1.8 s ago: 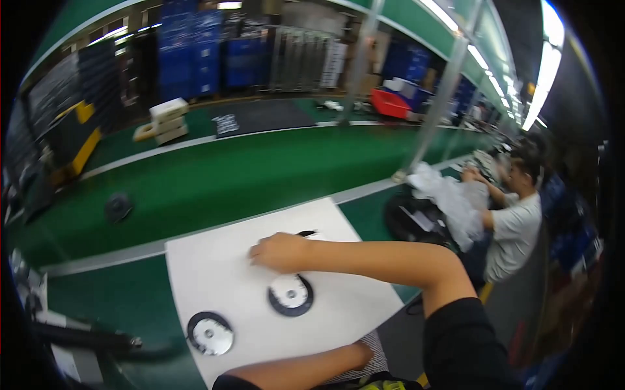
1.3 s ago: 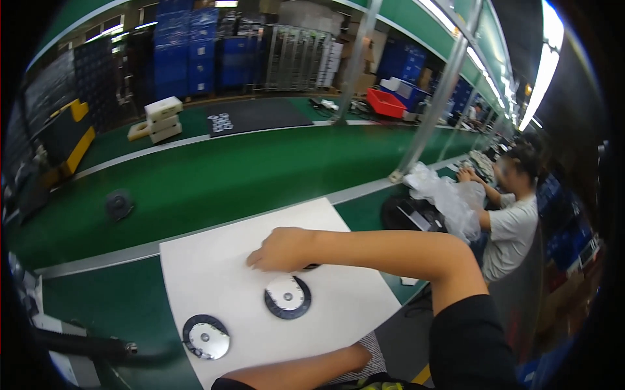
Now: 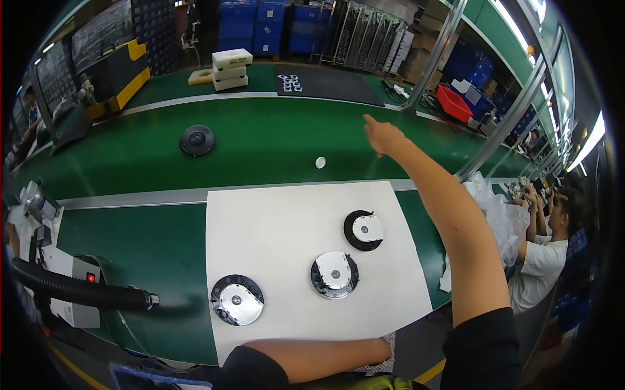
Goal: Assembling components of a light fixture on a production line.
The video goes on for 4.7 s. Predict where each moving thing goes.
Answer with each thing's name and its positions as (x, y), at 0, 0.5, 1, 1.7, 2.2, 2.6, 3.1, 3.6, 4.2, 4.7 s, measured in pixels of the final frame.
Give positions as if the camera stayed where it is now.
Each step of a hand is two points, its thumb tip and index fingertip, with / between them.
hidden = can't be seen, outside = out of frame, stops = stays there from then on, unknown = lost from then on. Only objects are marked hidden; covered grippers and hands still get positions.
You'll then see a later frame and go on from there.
small white disc: (320, 163) hidden hidden (344, 161) (352, 146) (357, 136) (368, 138) (305, 207) (281, 200) (265, 196)
left hand: (376, 359)/(380, 359) (372, 354)/(371, 350) (367, 355)/(363, 352) (374, 369)/(371, 366) (380, 380)/(378, 377) (388, 378)/(387, 377) (393, 364)/(391, 364) (419, 360)/(419, 354) (271, 218)/(262, 218) (255, 200)/(246, 201)
right hand: (369, 136)/(367, 125) (336, 171)/(343, 169) (347, 166)/(344, 169) (354, 165)/(348, 169) (350, 135)/(347, 133) (373, 139)/(379, 133) (367, 140)/(372, 141) (309, 209)/(305, 205) (275, 219)/(272, 214) (278, 208)/(270, 201)

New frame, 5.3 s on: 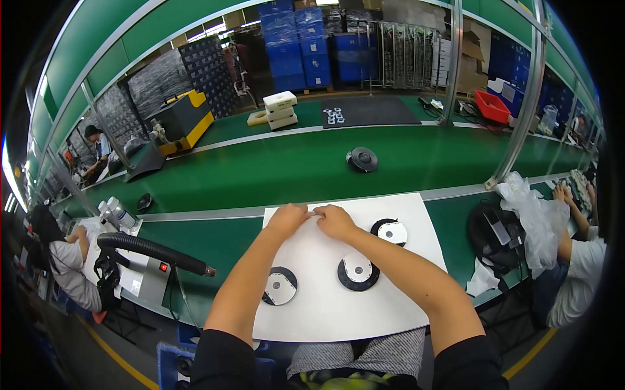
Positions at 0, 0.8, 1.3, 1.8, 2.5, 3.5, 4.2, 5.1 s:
small white disc: (311, 213) (308, 210) (310, 212) (229, 187) hidden (235, 192) (370, 328) (371, 328)
black ribbed round housing: (362, 160) (362, 160) (362, 160) (362, 160) (362, 160) (432, 198) (457, 250) (457, 250)
left hand: (310, 215)/(302, 216) (306, 214)/(301, 215) (306, 214)/(302, 214) (296, 197)/(290, 200) (239, 184)/(228, 175) (235, 194)/(228, 194) (365, 336)/(364, 329) (362, 330)/(361, 324)
right hand: (319, 220)/(315, 215) (314, 210)/(314, 210) (320, 219)/(316, 211) (336, 220)/(332, 227) (421, 195)/(421, 183) (453, 240)/(435, 203) (393, 287)/(379, 250) (366, 241)/(359, 214)

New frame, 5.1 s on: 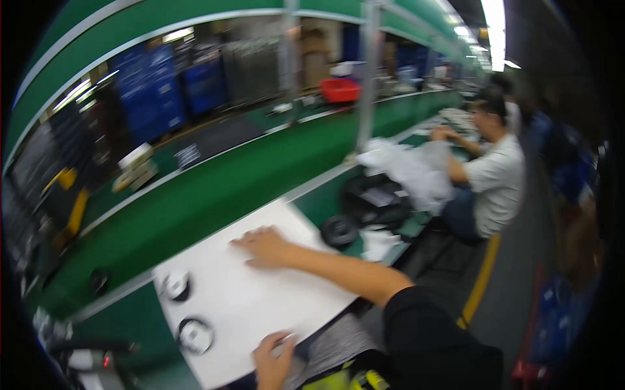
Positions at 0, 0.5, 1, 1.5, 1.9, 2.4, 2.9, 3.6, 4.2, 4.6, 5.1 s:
small white disc: (290, 336) (254, 276) (251, 280) (249, 280) (250, 279) (251, 281) (253, 281) (253, 284) (253, 285) (255, 285) (248, 284)
left hand: (291, 340)/(288, 335) (243, 285)/(237, 279) (252, 291)/(248, 286) (253, 289)/(251, 286) (254, 291)/(251, 290) (253, 290)/(250, 289) (254, 289)/(250, 285) (235, 287)/(235, 283) (256, 292)/(253, 291) (255, 291)/(250, 289) (248, 292)/(245, 291)
right hand: (251, 262)/(232, 241) (255, 286)/(253, 278) (264, 287)/(262, 283) (261, 286)/(264, 280) (261, 283)/(261, 278) (269, 290)/(262, 282) (272, 298)/(264, 282) (262, 302)/(254, 288) (263, 287)/(262, 281) (270, 296)/(263, 284) (282, 311)/(270, 301)

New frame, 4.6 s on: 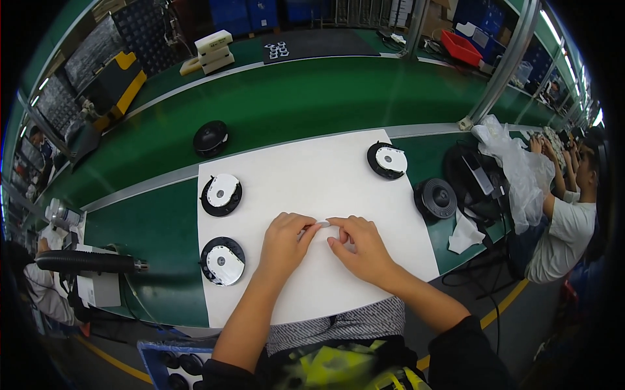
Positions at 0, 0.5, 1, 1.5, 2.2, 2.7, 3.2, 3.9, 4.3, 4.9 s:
small white disc: (324, 224) (315, 220) (324, 226) (305, 321) hidden hidden hidden hidden hidden hidden
black ribbed round housing: (211, 138) (211, 138) (211, 138) (211, 138) (211, 138) (211, 138) (211, 138) (211, 138) (211, 138) (292, 137)
left hand: (317, 228)/(312, 224) (309, 227)/(305, 225) (316, 231)/(313, 227) (294, 222)/(292, 218) (302, 217)/(301, 218) (296, 216)/(297, 210) (264, 200)/(263, 196) (281, 213)/(284, 213) (309, 212)/(305, 213) (317, 188)/(314, 188)
right hand: (333, 242)/(331, 224) (340, 266)/(332, 250) (340, 243)/(332, 227) (326, 294)/(319, 267) (365, 320)/(358, 321) (406, 266)/(402, 262) (369, 258)/(372, 254) (375, 273)/(375, 265) (358, 186)/(363, 155) (323, 146)/(313, 100)

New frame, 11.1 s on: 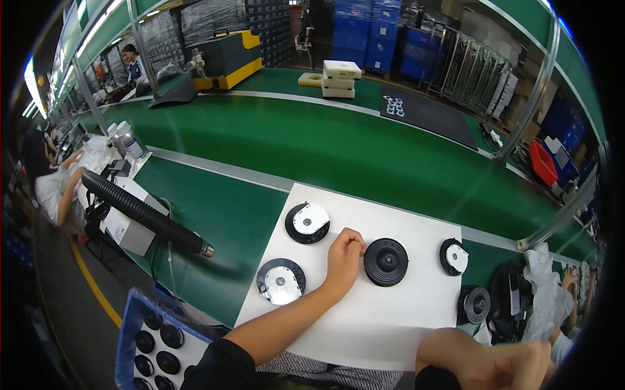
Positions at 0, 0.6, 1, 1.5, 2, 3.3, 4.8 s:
left hand: (357, 244)/(362, 245) (355, 242)/(359, 244) (353, 243)/(358, 244) (330, 231)/(340, 224) (337, 240)/(339, 246) (337, 240)/(331, 258) (317, 225)/(341, 203)

